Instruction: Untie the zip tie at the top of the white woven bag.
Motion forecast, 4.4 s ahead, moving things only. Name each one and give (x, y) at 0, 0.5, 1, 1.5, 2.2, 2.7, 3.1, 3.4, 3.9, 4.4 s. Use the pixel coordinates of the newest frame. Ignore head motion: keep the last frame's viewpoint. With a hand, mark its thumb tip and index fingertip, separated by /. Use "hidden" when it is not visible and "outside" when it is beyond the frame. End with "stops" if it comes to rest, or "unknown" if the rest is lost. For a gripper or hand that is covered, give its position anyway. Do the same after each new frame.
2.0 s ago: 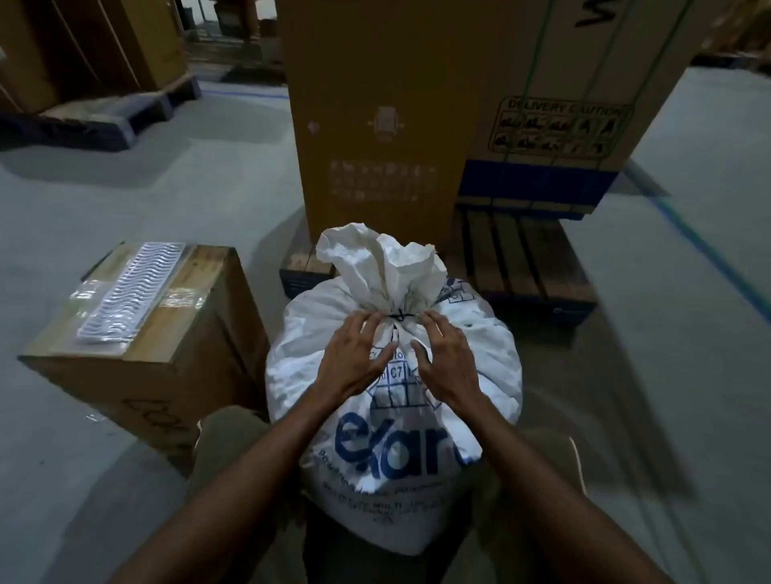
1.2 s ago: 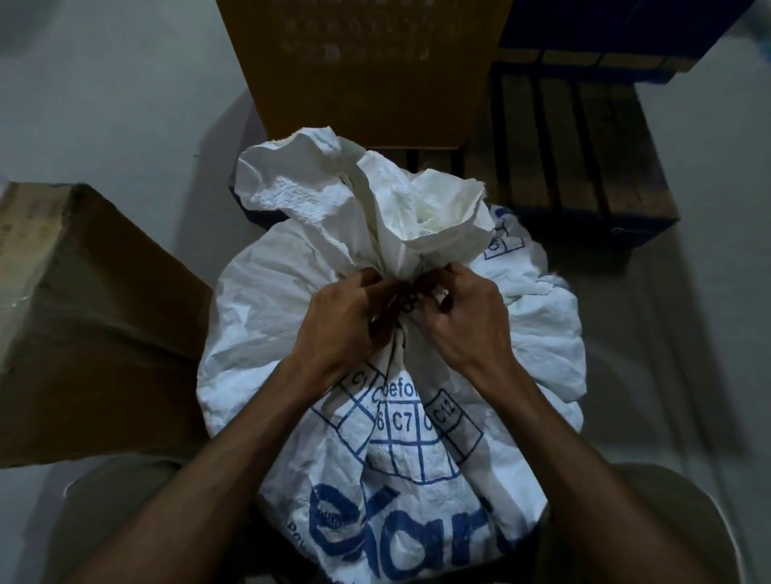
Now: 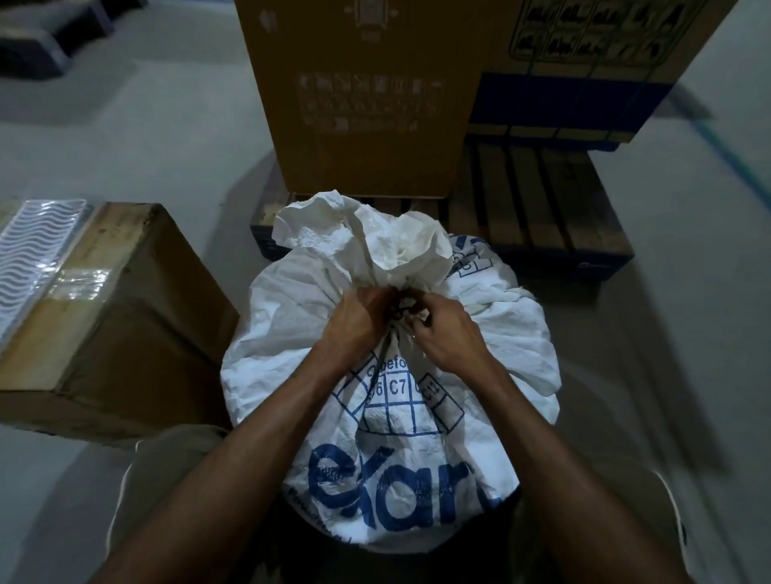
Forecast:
white woven bag: (393, 379) (388, 378) (388, 375) (389, 367) (393, 360) (397, 359) (396, 362) (391, 365) stops
black zip tie: (399, 312) (398, 308) (401, 303) (390, 299) (395, 287) (405, 285) (404, 288) (399, 289) (395, 293) (394, 300)
left hand: (391, 303)/(408, 296) (393, 299)/(400, 291) (390, 305)/(394, 291) (365, 300)/(365, 299) (373, 295)/(387, 282) (407, 291)/(405, 275) (401, 289)/(404, 285) (386, 286)/(388, 287) (361, 300)/(384, 291) (380, 305)/(390, 300)
right hand: (407, 313)/(403, 292) (413, 292)/(410, 299) (409, 296)/(404, 292) (409, 307)/(402, 293) (413, 281)/(407, 279) (431, 287)/(435, 269) (426, 277)/(431, 266) (404, 294)/(405, 285) (401, 292)/(401, 287) (404, 306)/(404, 295)

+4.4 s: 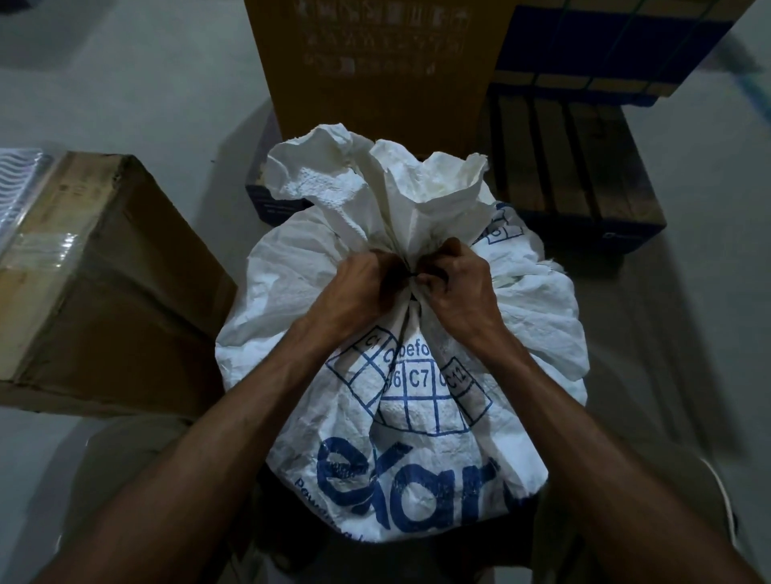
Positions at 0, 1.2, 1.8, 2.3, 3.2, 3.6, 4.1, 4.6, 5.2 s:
white woven bag: (404, 347) (406, 351) (402, 344) (405, 358) (415, 317) stops
black zip tie: (411, 275) (412, 262) (441, 256) (446, 309) (405, 396) (266, 304) (75, 272) (45, 223) (21, 219)
left hand: (394, 279)/(406, 274) (393, 268)/(401, 271) (408, 241)/(400, 238) (416, 408)/(417, 344) (369, 515)/(382, 496) (149, 396)/(156, 376) outside outside outside
right hand: (422, 281)/(422, 268) (426, 270)/(422, 260) (444, 275)/(445, 268) (486, 386)/(485, 382) (445, 455)/(438, 464) (249, 314)/(258, 293) outside outside outside

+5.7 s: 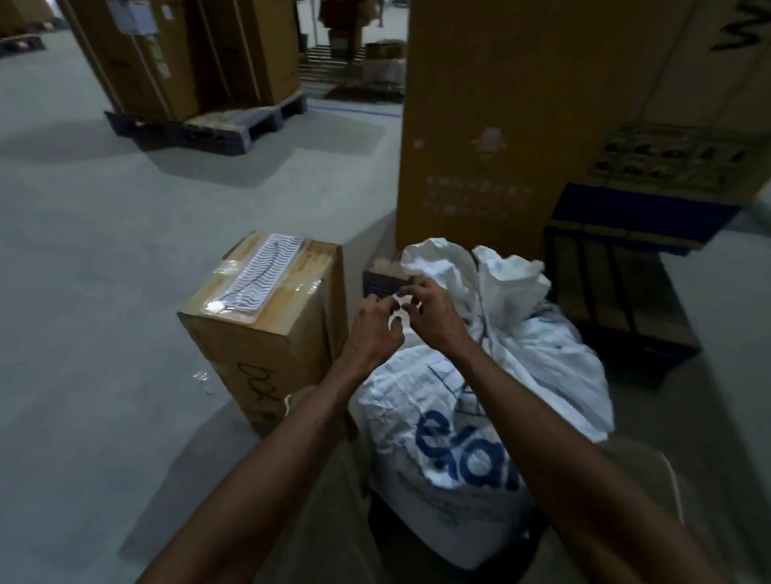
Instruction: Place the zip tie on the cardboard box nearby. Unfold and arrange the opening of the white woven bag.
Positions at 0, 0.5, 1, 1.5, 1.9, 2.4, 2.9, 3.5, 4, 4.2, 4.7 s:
white woven bag: (482, 391) (470, 394) (467, 398) (470, 394) (474, 400) (476, 397) (480, 405) (481, 409) (478, 398) (476, 396) (468, 393)
left hand: (397, 320)/(399, 308) (472, 344)/(472, 334) (475, 329)/(475, 321) (449, 314)/(466, 292) (454, 336)/(459, 314) (439, 409)/(443, 382) (458, 449)/(467, 421) (471, 465)/(462, 457) (470, 455)/(468, 430) (468, 466)/(474, 416) (449, 405)/(441, 368)
right hand: (408, 308)/(401, 299) (503, 350)/(502, 338) (490, 321)/(505, 324) (534, 330)/(530, 314) (537, 355)/(521, 304) (511, 416)/(510, 383) (519, 445)/(522, 417) (520, 488)/(531, 497) (508, 469)/(505, 458) (493, 462)/(499, 425) (498, 415)/(510, 406)

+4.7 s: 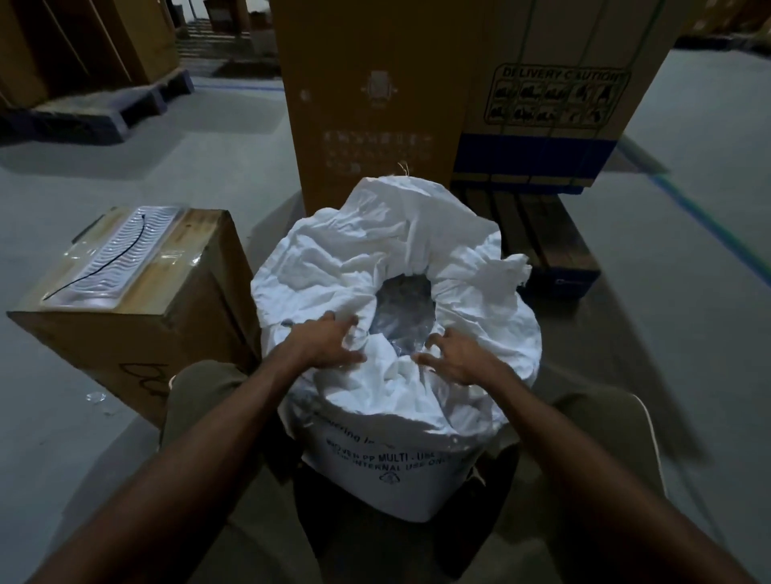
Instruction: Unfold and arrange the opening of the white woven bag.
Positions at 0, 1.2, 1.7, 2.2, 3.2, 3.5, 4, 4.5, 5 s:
white woven bag: (395, 347) (394, 319) (397, 330) (405, 339) (409, 370) (410, 343) (412, 317) stops
left hand: (363, 354)/(352, 319) (377, 246)/(364, 226) (382, 277)/(353, 237) (325, 247)/(334, 241) (384, 169)/(389, 159) (393, 174)/(388, 155) (386, 124)/(388, 113) (438, 135)/(428, 159) (441, 131)/(423, 158)
right hand: (415, 353)/(429, 345) (401, 253)/(411, 233) (409, 271)/(443, 215) (465, 289)/(484, 274) (487, 203)/(492, 176) (459, 175)/(485, 159) (461, 117)/(474, 144) (461, 156)/(472, 154) (482, 125)/(490, 155)

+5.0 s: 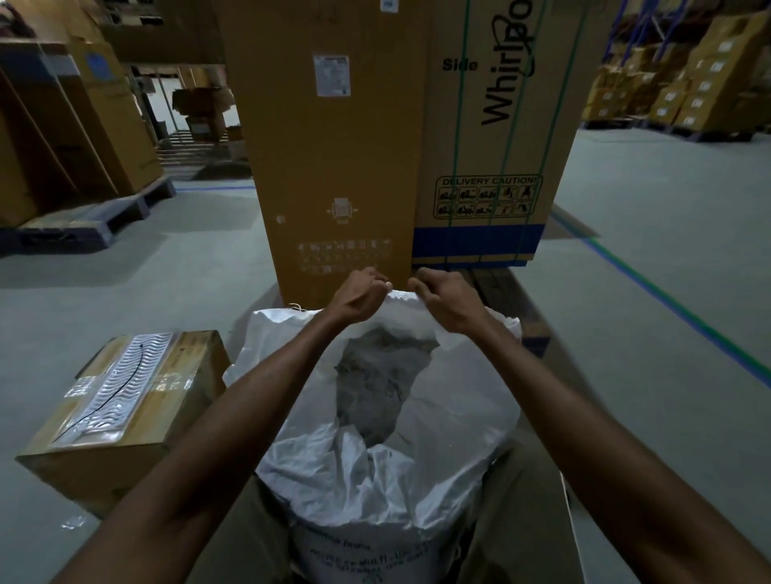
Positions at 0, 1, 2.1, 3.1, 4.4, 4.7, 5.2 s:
white woven bag: (376, 434) (376, 426) (379, 435) (371, 410) (373, 421) stops
left hand: (385, 284)/(374, 304) (364, 296)/(361, 293) (368, 288)/(366, 298) (354, 292)/(354, 310) (383, 301)/(374, 316) (412, 310)/(406, 303) (409, 304)/(400, 314)
right hand: (413, 280)/(422, 299) (440, 284)/(439, 280) (383, 306)/(379, 314) (383, 287)/(390, 301) (398, 298)/(415, 309) (424, 299)/(428, 320) (440, 314)/(441, 325)

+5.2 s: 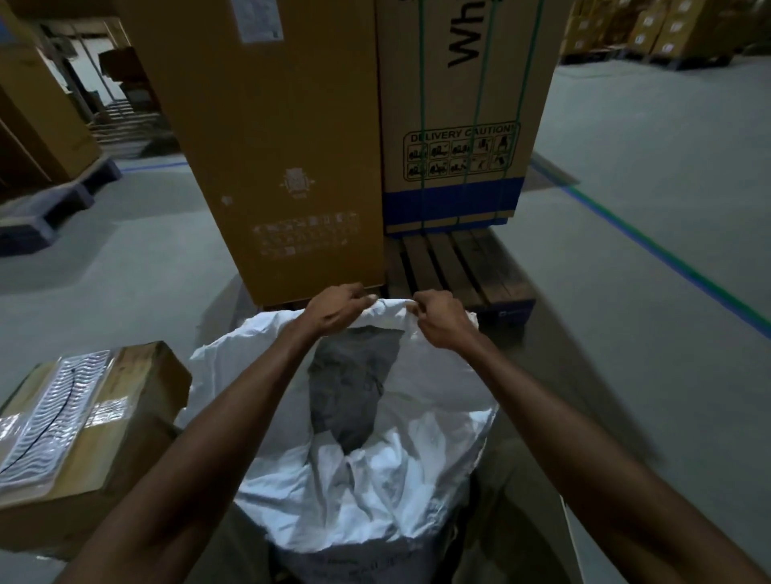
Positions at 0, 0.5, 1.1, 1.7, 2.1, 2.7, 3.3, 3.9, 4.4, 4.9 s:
white woven bag: (349, 440) (347, 433) (353, 429) (351, 430) (347, 438) (343, 443) (354, 436) (344, 456) (344, 464) (342, 458)
left hand: (374, 296)/(367, 306) (387, 295)/(364, 312) (447, 310)/(431, 316) (453, 313)/(455, 292) (442, 311)/(443, 308) (459, 320)/(433, 334) (451, 356)/(438, 311) (379, 378)/(387, 357) (373, 405)/(363, 364) (370, 378)/(375, 374)
right hand: (412, 303)/(414, 315) (411, 310)/(433, 314) (451, 285)/(442, 311) (472, 313)/(451, 317) (453, 323)/(463, 335) (455, 340)/(437, 349) (472, 330)/(461, 328) (431, 393)/(430, 313) (417, 345)/(423, 329) (400, 379)/(376, 351)

